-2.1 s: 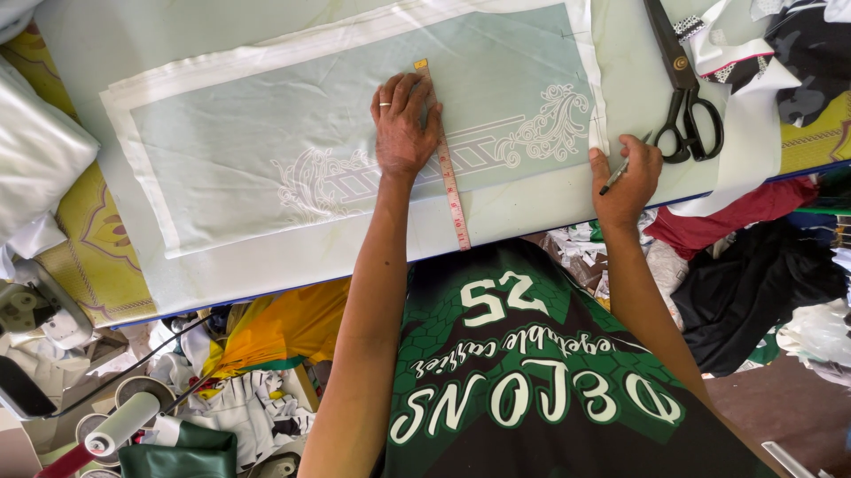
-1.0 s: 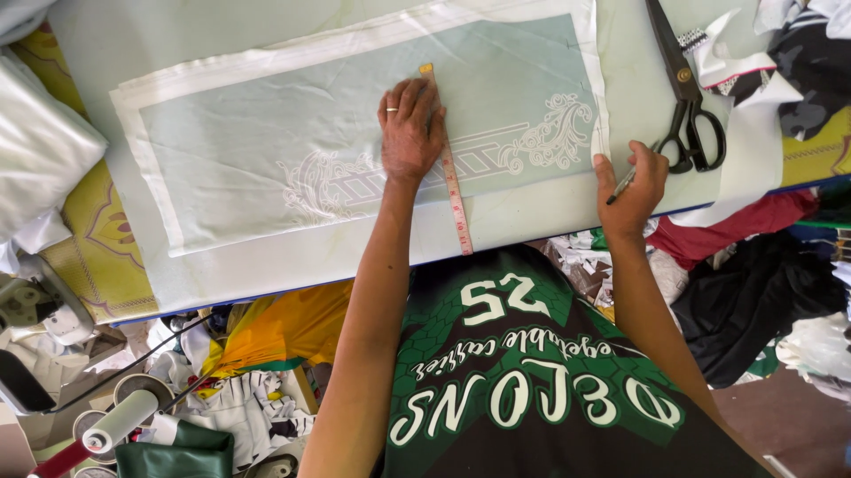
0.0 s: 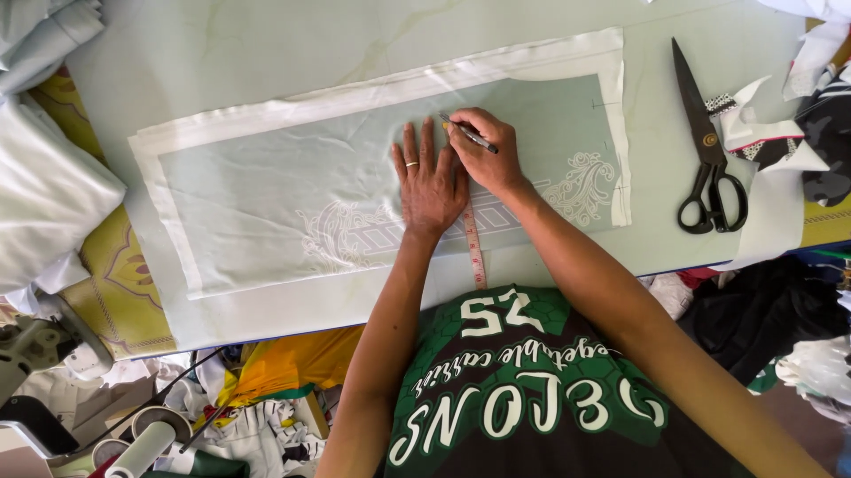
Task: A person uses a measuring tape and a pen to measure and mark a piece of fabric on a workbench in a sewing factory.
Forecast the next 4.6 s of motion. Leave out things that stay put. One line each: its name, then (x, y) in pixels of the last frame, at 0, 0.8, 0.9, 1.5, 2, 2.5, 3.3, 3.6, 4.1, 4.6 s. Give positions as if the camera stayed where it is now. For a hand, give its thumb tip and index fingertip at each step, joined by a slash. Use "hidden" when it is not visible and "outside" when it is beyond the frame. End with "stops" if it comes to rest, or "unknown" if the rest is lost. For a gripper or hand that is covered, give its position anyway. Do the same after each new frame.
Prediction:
pink measuring tape: (472, 236) (471, 228) (471, 227) (468, 205) (470, 209) (470, 209) (470, 209) (468, 208) (469, 227) (491, 343)
black pen: (473, 137) (469, 134) (469, 132) (521, 159) (491, 145) (492, 143) (559, 157) (591, 151) (640, 143) (527, 314)
left hand: (463, 162)/(454, 138) (463, 162)/(451, 144) (463, 160)/(450, 147) (460, 155)/(446, 118) (460, 157)/(455, 109) (459, 156)/(455, 109) (462, 155)/(456, 110) (461, 157)/(454, 110) (458, 157)/(451, 129) (490, 344)/(472, 339)
right hand: (449, 127)/(451, 120) (448, 124)/(447, 117) (448, 123)/(447, 117) (508, 151)/(507, 142) (477, 131)/(476, 122) (477, 132)/(476, 122) (544, 145)/(544, 135) (578, 139)/(580, 129) (627, 128)/(630, 118) (505, 328)/(493, 322)

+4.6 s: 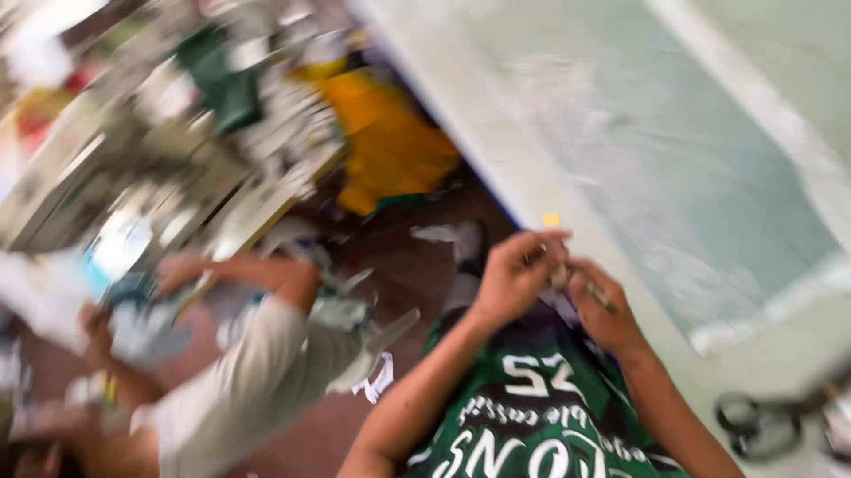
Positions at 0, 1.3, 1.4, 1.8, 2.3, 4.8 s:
pink measuring tape: (556, 266) outside outside outside hidden hidden
black pen: (594, 291) outside outside outside hidden hidden
left hand: (566, 259)/(569, 238) outside outside outside outside outside
right hand: (573, 275)/(562, 266) outside outside outside (190, 475)/outside unknown

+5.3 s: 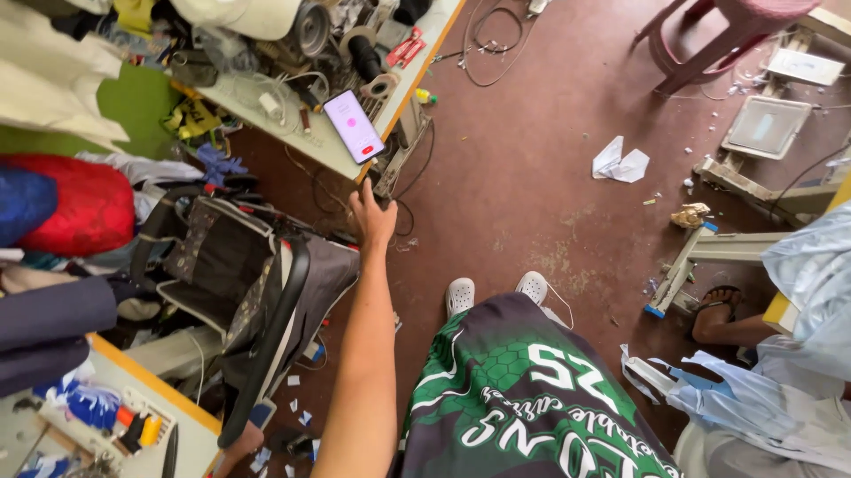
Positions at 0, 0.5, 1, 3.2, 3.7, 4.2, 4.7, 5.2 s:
left hand: (392, 203)/(364, 180) (392, 168)/(367, 149) (431, 253)/(418, 234) unknown

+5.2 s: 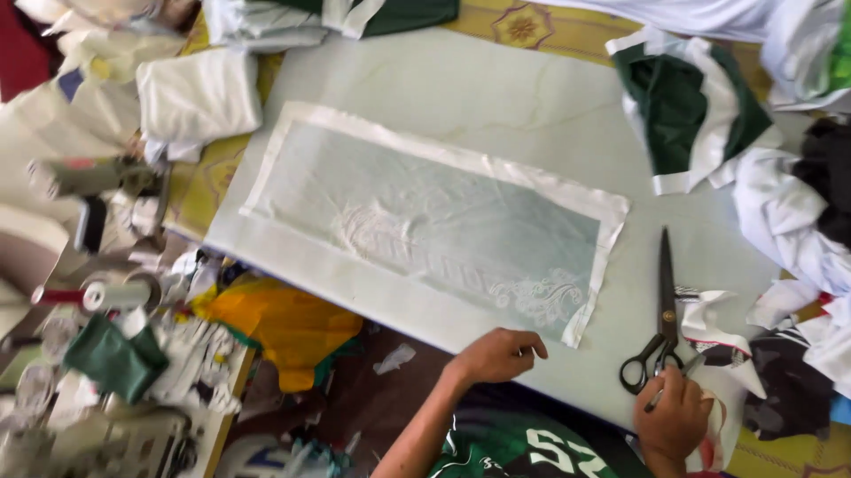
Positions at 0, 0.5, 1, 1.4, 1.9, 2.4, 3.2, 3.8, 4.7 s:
pink measuring tape: (709, 445) (719, 454) outside outside outside outside outside outside outside
black pen: (660, 393) (670, 385) outside outside outside outside outside outside outside
left hand: (527, 353)/(543, 355) outside outside outside outside outside outside outside outside
right hand: (667, 375)/(667, 367) (674, 369)/(672, 360) (568, 431)/(560, 423) outside outside outside outside outside outside

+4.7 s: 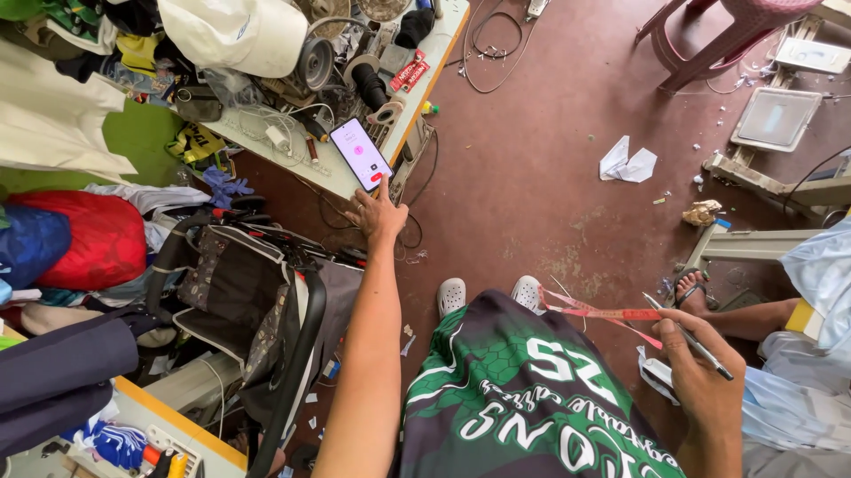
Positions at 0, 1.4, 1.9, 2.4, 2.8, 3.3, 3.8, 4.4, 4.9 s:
pink measuring tape: (609, 315) (622, 287) (605, 320) (616, 293) (599, 314) (606, 295) (593, 307) (606, 294) (601, 313)
black pen: (691, 340) (680, 340) (679, 343) (673, 344) (668, 340) (665, 338) (662, 336) (665, 336) (652, 329)
phone charging cable: hidden hidden hidden hidden hidden hidden (389, 195) (368, 209) (374, 221)
left hand: (401, 206)/(384, 175) (389, 204)/(364, 174) (389, 198)/(371, 174) (384, 201)/(364, 176) (376, 195)/(364, 171) (373, 194)/(352, 187) (395, 199)/(394, 200) (372, 218)/(367, 215) (441, 334)/(441, 341)
right hand: (664, 322)/(658, 313) (654, 323)/(647, 315) (652, 326)/(647, 318) (647, 326)/(640, 320) (643, 326)/(637, 319) (641, 321)/(634, 315) (637, 321)/(632, 315) (638, 321)/(633, 314) (633, 323)/(629, 309)

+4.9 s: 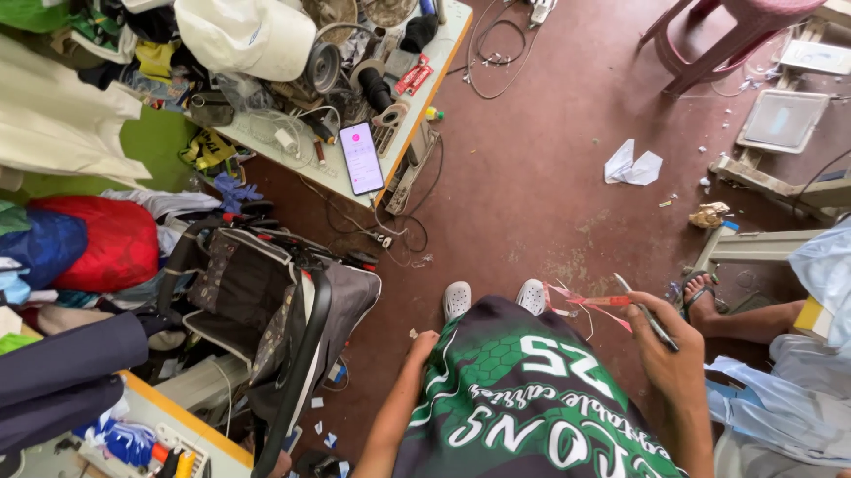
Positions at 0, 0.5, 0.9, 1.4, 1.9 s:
pink measuring tape: (598, 301) (608, 302) (605, 360) outside outside
black pen: (649, 316) (621, 340) (608, 408) outside outside
left hand: (444, 332)/(444, 339) (410, 304)/(412, 305) (425, 329)/(419, 331) (550, 439)/(558, 422) outside
right hand: (631, 310)/(627, 297) (596, 335)/(592, 334) (593, 398)/(590, 386) outside outside

